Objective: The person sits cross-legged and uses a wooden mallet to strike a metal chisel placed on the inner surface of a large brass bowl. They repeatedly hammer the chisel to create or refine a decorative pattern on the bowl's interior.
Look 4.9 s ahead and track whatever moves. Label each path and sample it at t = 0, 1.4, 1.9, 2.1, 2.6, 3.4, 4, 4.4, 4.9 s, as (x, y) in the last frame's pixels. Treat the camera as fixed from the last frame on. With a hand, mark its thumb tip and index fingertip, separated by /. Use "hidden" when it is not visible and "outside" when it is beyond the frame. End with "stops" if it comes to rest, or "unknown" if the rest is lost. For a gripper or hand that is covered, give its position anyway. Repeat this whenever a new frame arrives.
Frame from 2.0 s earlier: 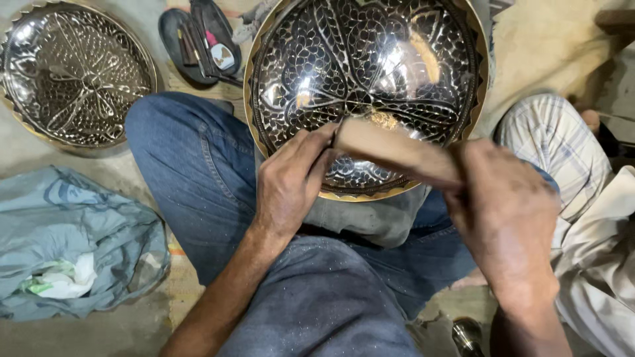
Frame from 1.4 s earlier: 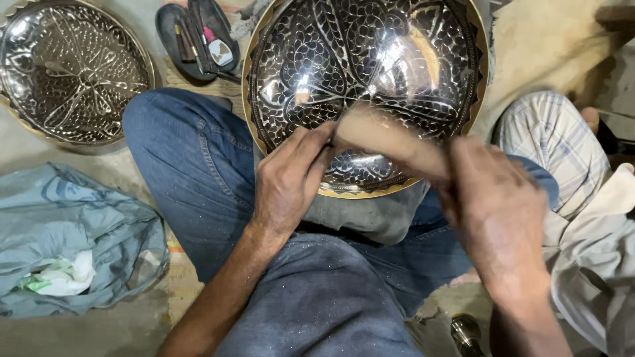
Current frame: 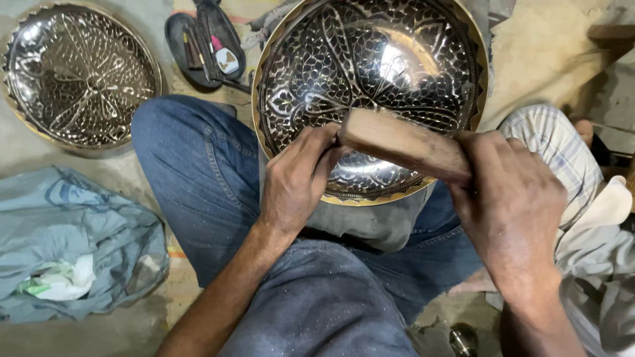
wooden mallet: (417, 151) (433, 151) (414, 161) (410, 163) (428, 165) (472, 161) (435, 168) stops
small metal chisel: (336, 138) (343, 140) (341, 139) (339, 141) (353, 144) (371, 146) (367, 141) stops
left hand: (339, 152)/(335, 131) (341, 153)/(337, 129) (340, 152)/(339, 127) (340, 156)/(339, 131) (350, 159)/(353, 133) (366, 161)/(368, 136) stops
right hand: (451, 183)/(468, 146) (458, 182)/(478, 146) (449, 182)/(466, 163) (456, 187)/(468, 166) (460, 200)/(477, 170) (462, 190)/(490, 156) (470, 195)/(485, 170) (468, 197)/(484, 178) (471, 200)/(487, 177)

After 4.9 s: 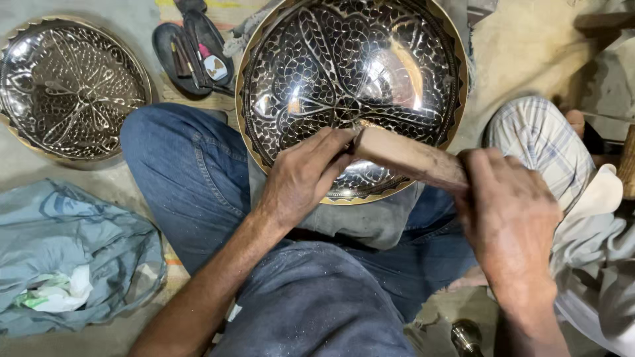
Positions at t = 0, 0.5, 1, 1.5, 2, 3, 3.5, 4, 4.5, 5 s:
wooden mallet: (422, 164) (447, 157) (451, 161) (466, 154) (503, 150) (422, 171) (480, 155) (440, 147) (431, 148) (411, 163)
right hand: (460, 195)/(473, 171) (450, 188)/(461, 161) (454, 192)/(461, 174) (452, 189)/(470, 167) (456, 172)/(488, 152) (442, 199)/(453, 162) (450, 170)/(480, 157) (442, 183)/(464, 150) (448, 189)/(465, 159) (446, 183)/(462, 169)

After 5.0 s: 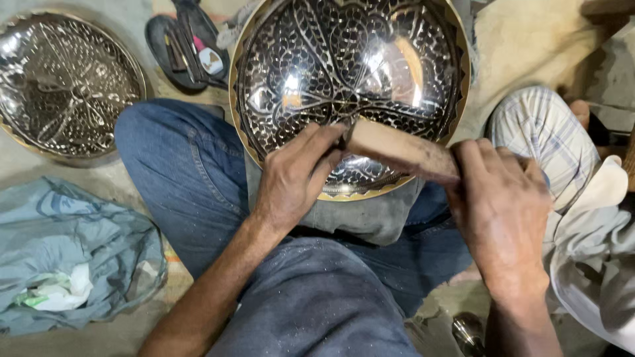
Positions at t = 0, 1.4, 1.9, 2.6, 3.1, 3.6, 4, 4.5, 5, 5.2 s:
wooden mallet: (412, 155) (409, 157) (416, 158) (409, 163) (408, 161) (414, 158) (416, 164) (430, 180) (414, 149) (422, 142)
small metal chisel: (343, 137) (346, 140) (348, 139) (340, 135) (344, 134) (350, 137) (359, 139) (370, 142) (330, 137) (330, 136)
left hand: (342, 153)/(343, 128) (342, 154)/(347, 128) (346, 154)/(351, 128) (337, 150)/(339, 126) (342, 151)/(345, 127) (353, 150)/(357, 127) (360, 158)/(368, 144) (361, 160)/(370, 136) (335, 150)/(331, 131) (334, 152)/(330, 133)
right hand: (448, 175)/(465, 161) (442, 192)/(456, 168) (449, 191)/(463, 167) (440, 201)/(449, 155) (441, 197)/(453, 161) (444, 194)/(454, 155) (444, 198)/(455, 162) (442, 209)/(461, 182) (449, 163)/(460, 138) (453, 157)/(472, 132)

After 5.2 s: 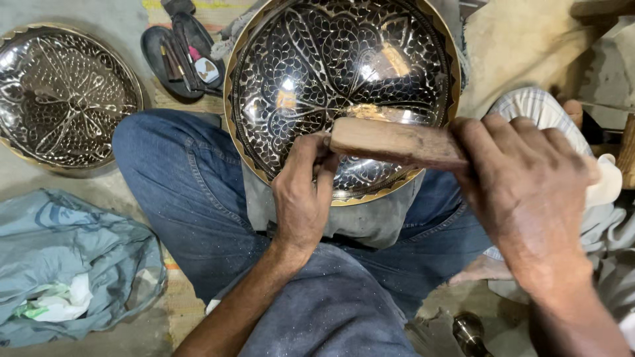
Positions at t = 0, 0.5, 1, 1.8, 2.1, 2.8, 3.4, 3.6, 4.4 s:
wooden mallet: (417, 147) (413, 138) (418, 141) (416, 143) (420, 153) (421, 138) (416, 150) (414, 153) (420, 176)
small metal chisel: (325, 143) (324, 149) (326, 150) (327, 152) (327, 152) (336, 146) (336, 151) (336, 151) (365, 140)
left hand: (330, 158)/(326, 139) (334, 158)/(329, 148) (335, 154)/(333, 140) (336, 158)/(333, 141) (331, 158)/(333, 142) (334, 158)/(336, 142) (332, 160)/(335, 137) (333, 163)/(335, 140) (358, 161)/(366, 136)
right hand: (447, 160)/(465, 136) (448, 150)/(474, 134) (456, 157)/(481, 134) (452, 157)/(471, 133) (462, 162)/(480, 151) (450, 163)/(474, 150) (447, 171)/(472, 161) (447, 173)/(471, 159) (432, 203)/(446, 174)

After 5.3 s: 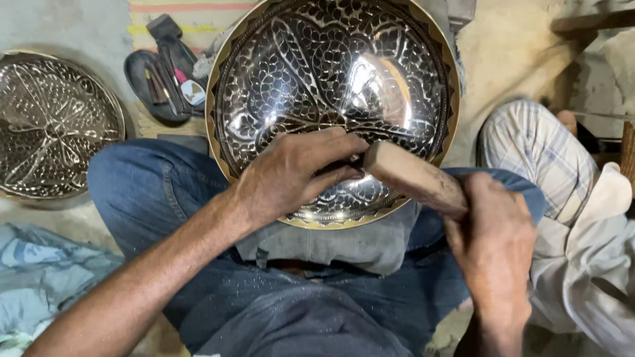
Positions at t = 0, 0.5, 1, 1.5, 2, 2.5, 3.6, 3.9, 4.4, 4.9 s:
wooden mallet: (421, 179) (439, 181) (462, 179) (434, 185) (454, 183) (461, 170) (465, 167) (471, 177) (419, 179) (421, 177)
right hand: (446, 215)/(464, 195) (454, 202)/(474, 189) (458, 202)/(483, 180) (454, 208)/(472, 191) (448, 209)/(475, 190) (450, 209)/(483, 188) (444, 196)/(470, 186) (449, 200)/(481, 180) (447, 213)/(464, 194) (448, 211)/(465, 188)

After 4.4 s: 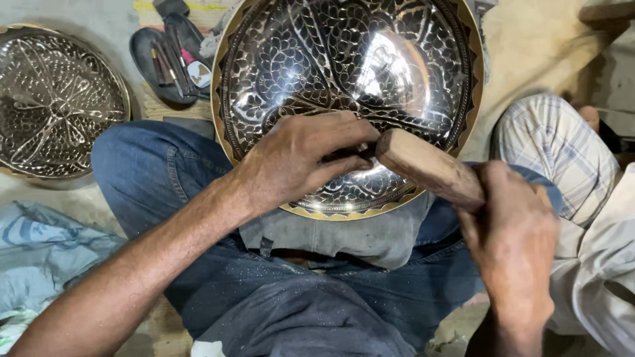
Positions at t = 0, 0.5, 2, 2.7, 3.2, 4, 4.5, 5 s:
wooden mallet: (435, 170) (436, 169) (438, 170) (430, 167) (438, 165) (515, 108) (466, 158) (549, 132)
small metal chisel: (371, 149) (368, 148) (373, 145) (367, 148) (360, 141) (389, 131) stops
left hand: (361, 169)/(374, 141) (360, 166)/(375, 139) (358, 165)/(371, 137) (359, 165)/(372, 137) (354, 155)/(366, 131) (384, 151)/(391, 129) stops
right hand: (462, 206)/(483, 187) (463, 205)/(483, 181) (464, 211)/(484, 185) (458, 207)/(480, 180) (455, 197)/(476, 171) (468, 134)/(504, 119) (480, 195)/(501, 147) (497, 160)/(536, 144)

